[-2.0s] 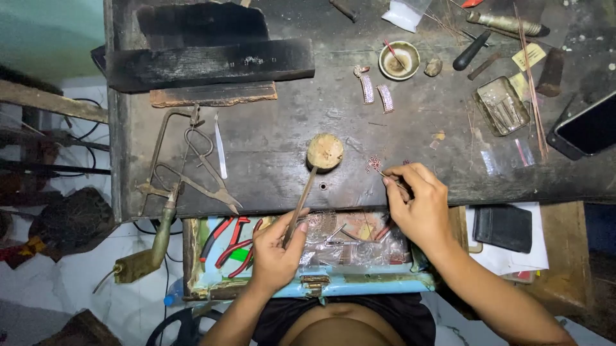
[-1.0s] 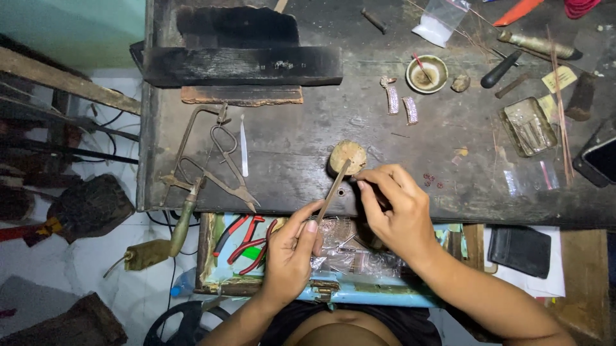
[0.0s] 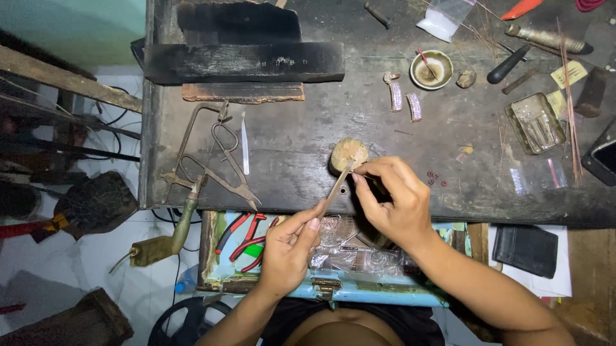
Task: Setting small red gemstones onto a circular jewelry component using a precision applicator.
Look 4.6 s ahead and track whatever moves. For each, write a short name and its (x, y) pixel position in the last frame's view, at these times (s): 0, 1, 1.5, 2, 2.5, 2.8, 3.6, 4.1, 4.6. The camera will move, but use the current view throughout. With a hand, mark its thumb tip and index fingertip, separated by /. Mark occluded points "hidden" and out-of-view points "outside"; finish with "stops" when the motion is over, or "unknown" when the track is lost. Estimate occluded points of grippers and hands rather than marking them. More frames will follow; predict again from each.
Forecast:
slim flat metal file: (329, 200) (332, 199) (339, 187) (342, 181) (337, 191) (341, 183) (339, 180) (340, 184) (331, 178)
left hand: (317, 224)/(323, 201) (314, 230)/(323, 204) (327, 219)/(332, 196) (332, 209)/(337, 186) (327, 223)/(331, 198) (330, 213)/(334, 188) (328, 213)/(331, 186) (331, 215)/(335, 189) (316, 212)/(317, 185)

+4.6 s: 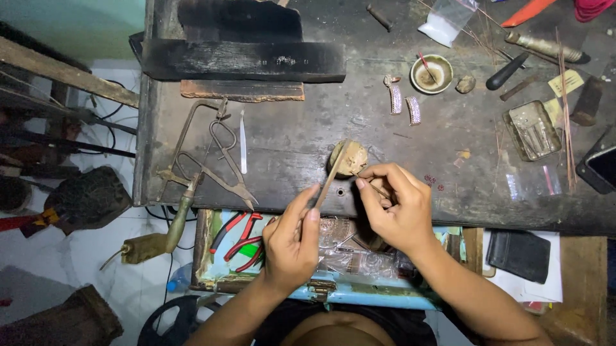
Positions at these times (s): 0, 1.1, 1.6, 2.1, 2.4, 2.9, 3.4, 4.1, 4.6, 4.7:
slim flat metal file: (329, 180) (333, 179) (317, 202) (318, 202) (321, 201) (346, 178) (338, 175) (338, 174) (333, 172) (324, 175)
small dark metal tweezers: (376, 188) (366, 205) (410, 207) (407, 196) (408, 196) (379, 224) (372, 223) (370, 225) (365, 218) (370, 201)
left hand: (313, 213)/(315, 187) (334, 212)/(340, 200) (314, 234)/(322, 226) (316, 235)/(322, 220) (321, 235)/(327, 221) (355, 220)/(358, 212) (345, 220)/(350, 214) (341, 217)/(348, 213) (341, 211)/(345, 207) (326, 208)/(332, 186)
right hand: (362, 180)/(364, 182) (354, 201)/(348, 202) (403, 201)/(399, 197) (399, 192)/(394, 183) (399, 191)/(394, 184) (376, 221)/(369, 217) (368, 222)/(360, 216) (359, 221)/(359, 217) (354, 209)/(349, 210) (360, 193)/(353, 195)

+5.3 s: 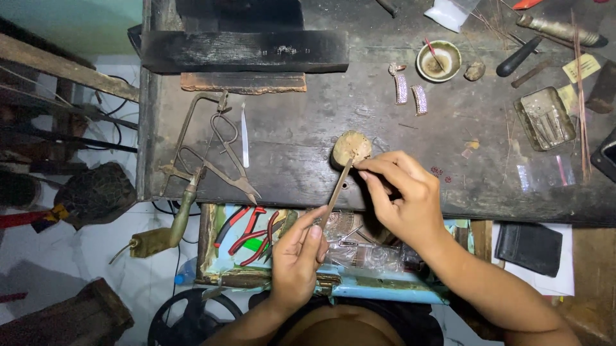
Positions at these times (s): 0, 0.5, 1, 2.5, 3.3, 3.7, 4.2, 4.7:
slim flat metal file: (334, 197) (339, 188) (344, 177) (338, 188) (319, 169) (323, 198) (339, 183) (344, 165)
small dark metal tweezers: (375, 176) (378, 176) (378, 176) (380, 177) (375, 204) (381, 181) stops
left hand: (318, 230)/(326, 208) (324, 222)/(330, 198) (332, 208)/(336, 186) (323, 220)/(328, 197) (332, 207)/(330, 183) (314, 229)/(314, 209) (325, 215)/(330, 195) (333, 193)/(345, 175)
right hand: (366, 170)/(360, 166) (365, 169)/(361, 165) (365, 170)/(362, 165) (364, 169)/(365, 170) (361, 195)/(358, 198) (367, 175)/(370, 176) (366, 175)/(368, 178) (369, 172)/(363, 179)

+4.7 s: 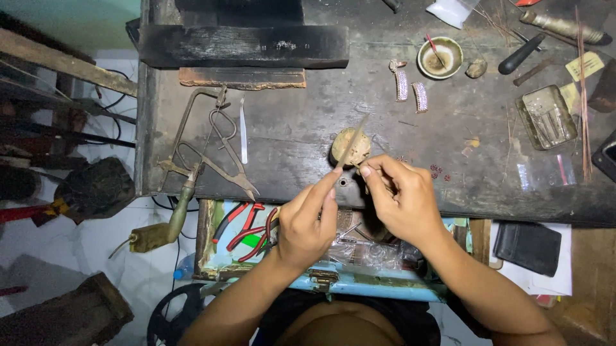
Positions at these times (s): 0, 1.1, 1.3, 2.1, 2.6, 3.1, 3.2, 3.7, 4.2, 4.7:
slim flat metal file: (342, 161) (320, 194) (322, 195) (343, 165) (329, 163) (331, 156) (332, 157) (330, 156) (333, 157) (325, 156)
small dark metal tweezers: (380, 179) (413, 184) (414, 182) (384, 209) (374, 212) (369, 210) stops
left hand: (331, 189)/(343, 172) (322, 223)/(325, 208) (323, 225)/(327, 210) (352, 201)/(356, 197) (341, 197)/(348, 196) (341, 196)/(347, 197) (341, 197)/(348, 198) stops
right hand: (367, 169)/(361, 176) (409, 181)/(403, 174) (409, 180)/(401, 168) (371, 204)/(361, 200) (365, 205)/(360, 203) (364, 202)/(359, 203) (360, 201)/(359, 202) (362, 204)/(361, 206) (358, 205)/(353, 207) (353, 204)/(352, 204)

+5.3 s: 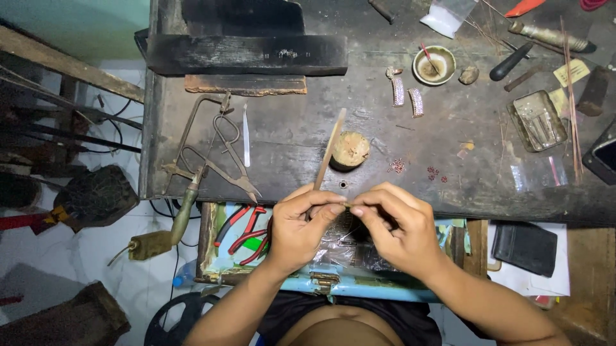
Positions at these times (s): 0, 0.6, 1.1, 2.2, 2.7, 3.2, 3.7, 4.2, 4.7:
slim flat metal file: (327, 157) (312, 200) (332, 196) (343, 174) stops
small dark metal tweezers: (369, 209) (375, 174) (376, 174) (375, 178) (373, 177) (373, 178) (377, 176) stops
left hand: (342, 203)/(344, 200) (309, 227)/(311, 196) (323, 227)/(327, 203) (329, 204)/(338, 184) (327, 206)/(336, 182) (333, 206)/(336, 181) (333, 204)/(340, 182) (335, 193)/(342, 171) (328, 203)/(336, 181)
right hand: (356, 201)/(352, 206) (364, 168)/(360, 165) (365, 169)/(360, 164) (366, 167)/(356, 167) (368, 170)/(357, 167) (366, 171)/(359, 163) (363, 167)/(359, 166) stops

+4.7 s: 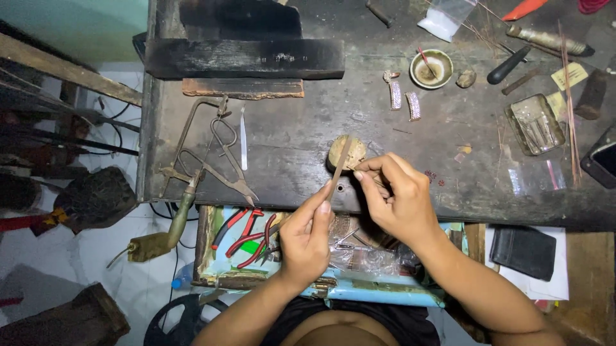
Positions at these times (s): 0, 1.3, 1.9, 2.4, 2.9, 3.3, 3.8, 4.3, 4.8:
slim flat metal file: (335, 179) (324, 189) (321, 202) (317, 204) (317, 201) (274, 141) (282, 114) (279, 123) (287, 129)
small dark metal tweezers: (375, 180) (358, 230) (425, 201) (405, 183) (403, 185) (405, 181) (385, 176) (366, 191) (367, 191)
left hand: (324, 207)/(332, 185) (329, 227)/(332, 220) (320, 234)/(327, 228) (320, 234)/(325, 218) (313, 233)/(317, 214) (269, 181)/(271, 150) (275, 142)/(280, 119) (273, 147)/(279, 123) (281, 152)/(288, 129)
right hand: (361, 170)/(360, 171) (345, 224)/(342, 227) (420, 200)/(417, 197) (396, 182)/(396, 175) (399, 184)/(391, 170) (401, 180)/(392, 174) (377, 168)/(366, 162) (359, 183)/(349, 180) (357, 183)/(347, 180)

